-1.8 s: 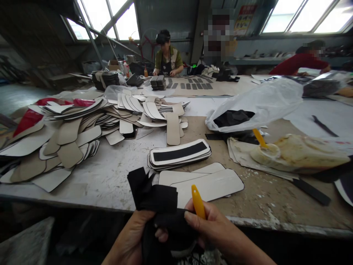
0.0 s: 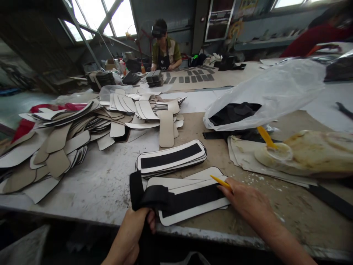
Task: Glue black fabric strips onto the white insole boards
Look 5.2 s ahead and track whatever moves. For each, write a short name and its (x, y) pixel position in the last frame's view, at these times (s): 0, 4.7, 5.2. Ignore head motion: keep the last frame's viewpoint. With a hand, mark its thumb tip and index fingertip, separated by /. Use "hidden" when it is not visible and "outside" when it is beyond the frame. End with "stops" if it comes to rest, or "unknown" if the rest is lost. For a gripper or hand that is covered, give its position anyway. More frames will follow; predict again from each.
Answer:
yellow-handled glue brush: (223, 183) (298, 134) (324, 152)
black fabric strip: (192, 199) (168, 157) (168, 157)
right hand: (223, 187)/(226, 189) (288, 131)/(283, 137) (313, 149)/(305, 151)

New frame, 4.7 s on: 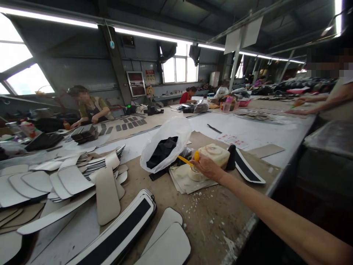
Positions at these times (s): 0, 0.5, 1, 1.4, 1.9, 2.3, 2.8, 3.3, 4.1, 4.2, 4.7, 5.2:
yellow-handled glue brush: (196, 158) (209, 165) (193, 226) outside (191, 231) (193, 246) outside (179, 246) (184, 239) (183, 240) (180, 238) (188, 222)
right hand: (191, 159)/(193, 161) (204, 166)/(204, 167) (184, 235)/(184, 229) outside (184, 231)/(187, 226) (182, 250)/(179, 244) outside (163, 264)/(177, 262) (182, 247)/(186, 246) (182, 247)/(186, 246) (181, 244)/(185, 245) (185, 229)/(190, 232)

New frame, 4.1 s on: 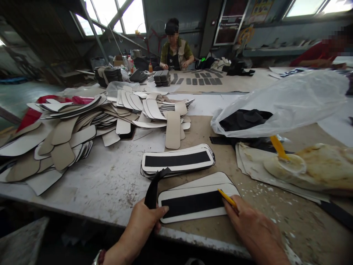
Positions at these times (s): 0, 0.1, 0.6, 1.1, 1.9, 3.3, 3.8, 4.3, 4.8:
yellow-handled glue brush: (231, 201) (230, 201) (227, 198) (245, 195) (249, 192) (264, 218) (265, 219) (253, 199) (216, 145)
bundle of black fabric strips: (152, 191) (150, 192) (156, 193) (158, 193) (157, 193) hidden hidden hidden (131, 161)
black fabric strip: (193, 203) (192, 203) (192, 202) (196, 201) (196, 201) (185, 213) (184, 212) (186, 203) (173, 153)
white insole board: (196, 204) (196, 204) (196, 204) (196, 204) (196, 204) (185, 214) (184, 214) (186, 204) (173, 155)
left hand: (167, 205)/(158, 208) (166, 205)/(156, 207) (165, 202)/(159, 216) (167, 201)/(159, 221) (168, 201)/(160, 219) unknown
right hand: (227, 204)/(229, 206) (227, 204)/(229, 206) (228, 202)/(229, 205) (240, 196)/(242, 202) (239, 193)/(245, 198) (236, 212)/(247, 220) (237, 213)/(249, 222) (228, 196)/(238, 207) (204, 148)/(212, 154)

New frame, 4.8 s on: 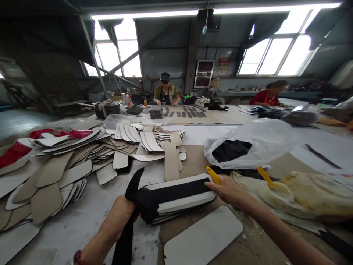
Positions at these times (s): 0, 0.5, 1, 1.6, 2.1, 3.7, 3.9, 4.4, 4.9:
yellow-handled glue brush: (216, 179) (244, 189) (211, 241) (204, 244) (244, 215) hidden (229, 251) (259, 230) (237, 261)
bundle of black fabric strips: (134, 204) (107, 229) outside (153, 241) (159, 239) (165, 239) (164, 240) (163, 238) (159, 240)
left hand: (143, 197)/(138, 206) (125, 223)/(122, 233) (162, 258)/outside outside/(165, 253) outside/(166, 256) (181, 255)/(175, 261) (181, 259)/(175, 264) (179, 259)/outside (180, 264)/outside
right hand: (206, 182)/(214, 188) (226, 181)/(227, 190) (214, 223)/(206, 230) (202, 230)/(201, 233) (239, 209)/(239, 210) unknown

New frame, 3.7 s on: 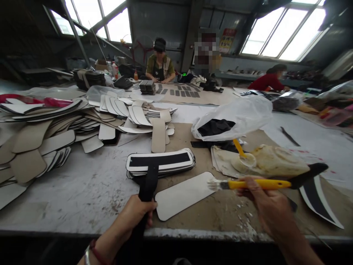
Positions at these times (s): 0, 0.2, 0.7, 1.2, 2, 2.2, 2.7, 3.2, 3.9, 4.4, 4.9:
yellow-handled glue brush: hidden (197, 197) (223, 183) (201, 202) (187, 205) (207, 194) (228, 188) (181, 198) (170, 190) (185, 199) (195, 197)
bundle of black fabric strips: (147, 193) (145, 193) (144, 191) (141, 193) (139, 196) (139, 195) (134, 197) (109, 219) (124, 218) (109, 232) (102, 233)
black fabric strip: hidden hidden hidden hidden hidden hidden hidden hidden (145, 199) (143, 210) (152, 204)
left hand: (159, 202)/(154, 207) (158, 204)/(153, 208) (157, 204)/(151, 212) (157, 207)/(151, 215) (153, 213)/(149, 219) (154, 210)/(150, 218) (146, 214)/(139, 221) (126, 230)/(122, 244) (135, 241)/(134, 257) (130, 236)/(132, 242) (121, 226)/(123, 230)

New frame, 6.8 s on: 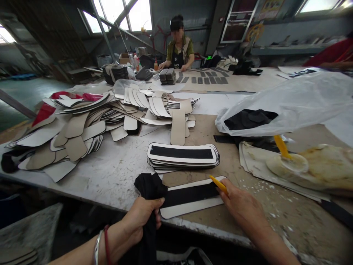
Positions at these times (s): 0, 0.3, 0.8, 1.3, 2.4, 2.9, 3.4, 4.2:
yellow-handled glue brush: (222, 187) (222, 187) (223, 184) (224, 185) (233, 182) (232, 182) (234, 179) (252, 181)
bundle of black fabric strips: (150, 191) (151, 192) (152, 191) (153, 191) hidden (153, 189) (154, 189) (135, 195)
right hand: (222, 190)/(221, 189) (222, 191)/(221, 189) (224, 190)/(223, 188) (225, 190)/(223, 188) (229, 186)/(231, 190) (228, 186)/(230, 189) (230, 185)/(234, 185) (230, 178)/(239, 188)

